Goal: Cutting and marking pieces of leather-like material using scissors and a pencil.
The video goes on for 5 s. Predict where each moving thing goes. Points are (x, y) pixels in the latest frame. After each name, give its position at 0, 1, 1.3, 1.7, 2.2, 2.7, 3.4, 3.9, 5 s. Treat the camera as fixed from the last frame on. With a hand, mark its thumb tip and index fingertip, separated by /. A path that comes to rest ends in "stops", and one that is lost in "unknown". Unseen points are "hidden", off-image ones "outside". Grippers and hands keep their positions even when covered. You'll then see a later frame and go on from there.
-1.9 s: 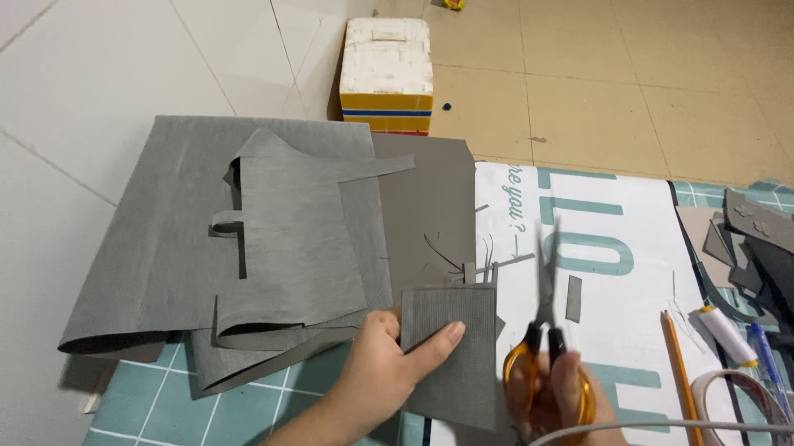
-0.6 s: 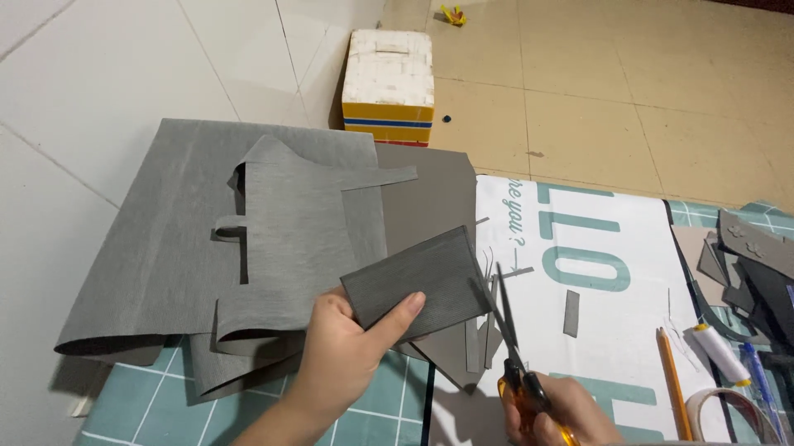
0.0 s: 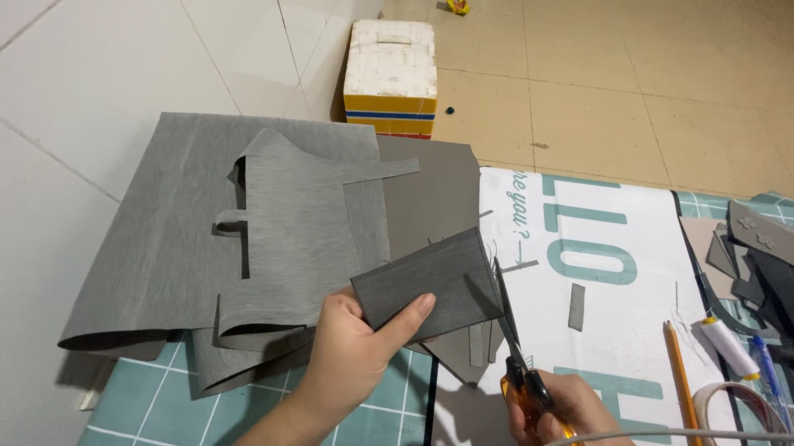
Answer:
orange-handled scissors: (517, 359) (517, 360) (510, 360) (509, 358) (514, 358) (530, 354) (539, 350) (562, 328) (548, 321)
gray rectangular leather piece: (428, 287) (427, 289) (422, 291) (421, 288) (430, 298) (452, 316) (459, 323) (457, 320) (417, 325)
bunch of thin gray leather scraps: (481, 341) (481, 341) (481, 341) (481, 341) (481, 341) hidden hidden hidden (491, 305)
left hand: (424, 306)/(428, 316) (422, 304)/(422, 317) (420, 307)/(414, 325) (416, 305)/(410, 320) (425, 312)/(424, 316) (445, 332)/(442, 345) (452, 342)/(453, 339) (452, 336)/(454, 329) (386, 341)/(420, 324)
right hand: (534, 409)/(516, 421) (530, 402)/(516, 422) (517, 399)/(501, 402) (518, 403)/(505, 393) (530, 398)/(504, 403) (544, 395)/(515, 416) (543, 390)/(525, 416) (579, 353)/(534, 358) (472, 320)/(507, 307)

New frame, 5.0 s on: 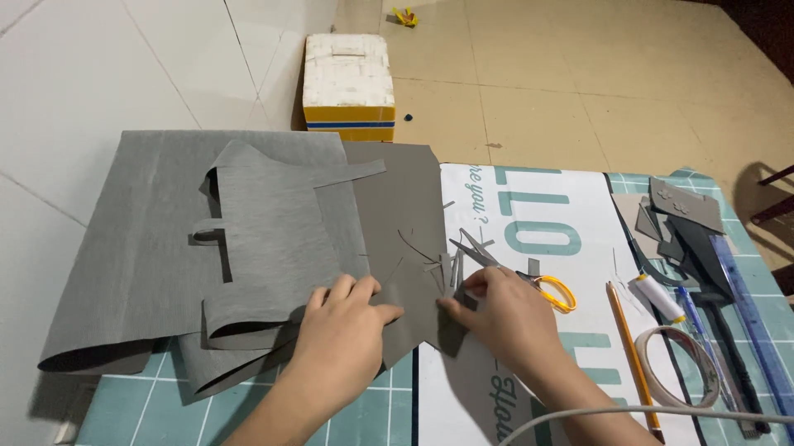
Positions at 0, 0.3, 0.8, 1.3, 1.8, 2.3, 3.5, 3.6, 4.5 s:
bunch of thin gray leather scraps: (452, 275) (438, 284) (436, 281) (436, 269) (425, 268) (435, 263) (631, 182) (705, 188) (711, 211)
left hand: (365, 331)/(396, 314) (372, 328)/(388, 315) (401, 350)/(418, 325) (397, 350)/(416, 325) (399, 347)/(415, 323) (401, 348)/(416, 321) (373, 350)/(394, 327) (375, 349)/(399, 324) (377, 351)/(400, 330)
right hand: (443, 305)/(474, 291) (460, 308)/(465, 304) (460, 305)/(462, 287) (466, 272)/(467, 272) (449, 281)/(448, 265) (455, 273)/(456, 275) (629, 207)/(625, 195) (694, 214)/(698, 206) (708, 231)/(708, 224)

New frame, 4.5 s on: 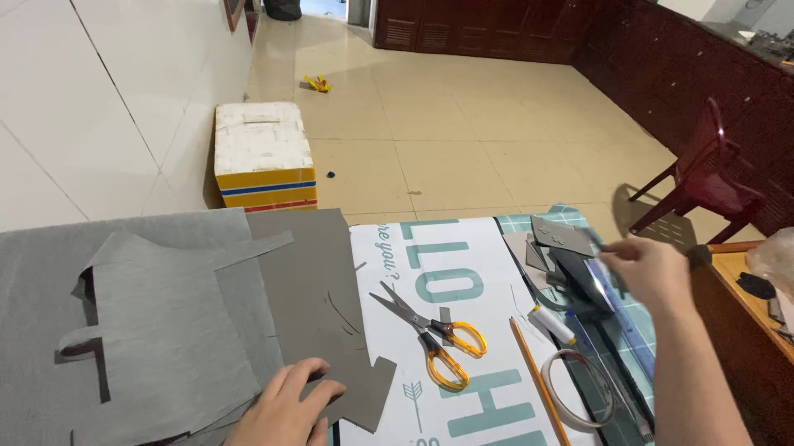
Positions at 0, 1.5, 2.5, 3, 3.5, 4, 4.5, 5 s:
gray rectangular leather piece: (318, 370) (326, 390) outside (366, 401) stops
bunch of thin gray leather scraps: (600, 248) (629, 293) stops
left hand: (314, 424)/(338, 395) (323, 406)/(304, 361) (343, 393)/(336, 425) (351, 388)/(371, 356) (347, 381)/(360, 402) (347, 376)/(362, 393) (348, 379)/(344, 418) (349, 381)/(363, 402)
right hand: (605, 260)/(604, 254) (407, 375)/(407, 346) (386, 393)/(403, 405) (413, 359)/(406, 351) (419, 361)/(412, 362) stops

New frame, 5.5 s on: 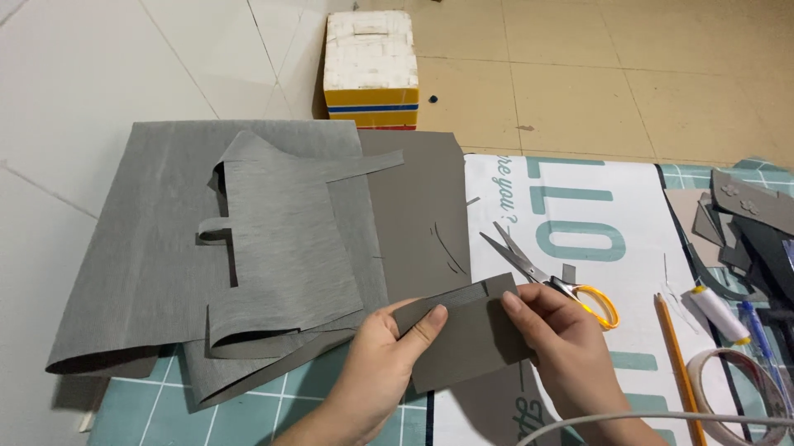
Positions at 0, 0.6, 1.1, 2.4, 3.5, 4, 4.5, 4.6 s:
gray rectangular leather piece: (463, 332) (476, 319) (476, 318) (464, 316) (443, 299) (467, 319) (473, 328) (473, 330)
left hand: (440, 311)/(455, 331) (447, 332)/(453, 311) (439, 324)/(447, 317) (427, 313)/(428, 328) (404, 301)/(416, 307) (429, 317)/(444, 318) (443, 326)/(452, 331) (442, 327)/(454, 335)
right hand: (513, 301)/(499, 303) (522, 286)/(510, 291) (522, 287)/(512, 294) (513, 286)/(506, 294) (505, 302)/(500, 287) (524, 274)/(502, 291) (527, 280)/(513, 301) (525, 281)/(510, 301)

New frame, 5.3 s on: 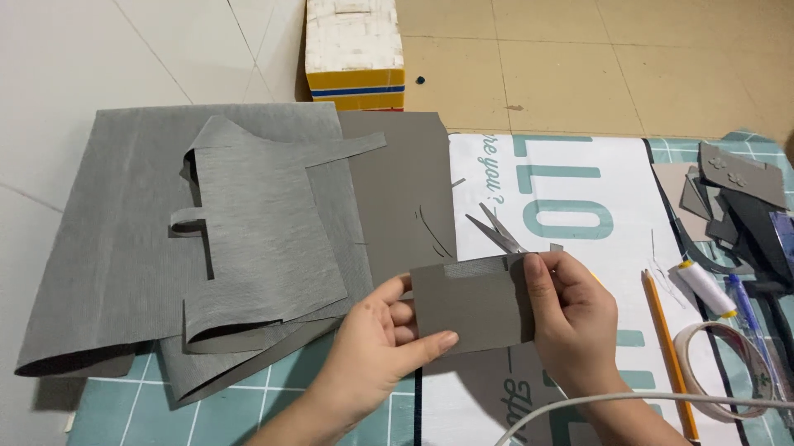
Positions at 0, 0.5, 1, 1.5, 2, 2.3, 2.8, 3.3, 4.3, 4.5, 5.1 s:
gray rectangular leather piece: (473, 305) (461, 313) (457, 302) (481, 281) (467, 285) (443, 284) (442, 300) (441, 288) (427, 292) (422, 302) (411, 299)
left hand: (446, 346)/(439, 280) (431, 311)/(440, 295) (424, 302)/(431, 288) (419, 297)/(435, 295) (458, 339)/(456, 293) (415, 309)/(428, 291) (403, 309)/(418, 290) (423, 305)/(422, 288) (439, 323)/(442, 299) (426, 318)/(431, 295) (426, 306)/(428, 301)
right hand: (530, 260)/(516, 272) (519, 266)/(503, 283) (515, 269)/(496, 280) (508, 304)/(517, 282) (463, 348)/(465, 324) (428, 385)/(453, 310) (490, 297)/(489, 284) (496, 291)/(493, 277) (481, 313)/(482, 300) (476, 316)/(480, 304) (502, 294)/(500, 290)

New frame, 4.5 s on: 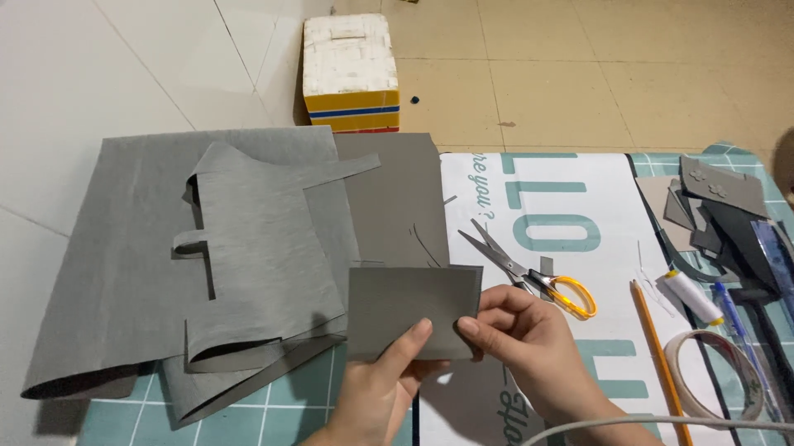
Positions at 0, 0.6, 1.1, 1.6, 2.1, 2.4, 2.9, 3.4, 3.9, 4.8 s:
orange-handled scissors: (526, 275) (526, 275) (535, 291) (491, 315) (462, 361) (461, 357) (460, 359) (464, 348) (462, 354) (463, 359)
gray rectangular leather piece: (414, 313) (405, 311) (376, 296) (371, 289) (383, 282) (383, 293) (383, 294) (383, 289) stops
left hand: (419, 329)/(424, 307) (418, 318)/(421, 313) (393, 300)/(405, 291) (389, 291)/(398, 286) (404, 285)/(413, 277) (407, 291)/(423, 283) (404, 299)/(411, 288) (404, 288)/(418, 278) (407, 292)/(420, 284) (398, 290)/(407, 281)
right hand: (467, 327)/(471, 315) (492, 304)/(491, 301) (544, 330)/(594, 325) (514, 350)/(502, 334) (472, 394)/(458, 395) (485, 403)/(455, 384) (467, 390)/(459, 396) (479, 397)/(464, 379) (471, 384)/(460, 388) (466, 386)/(459, 382)

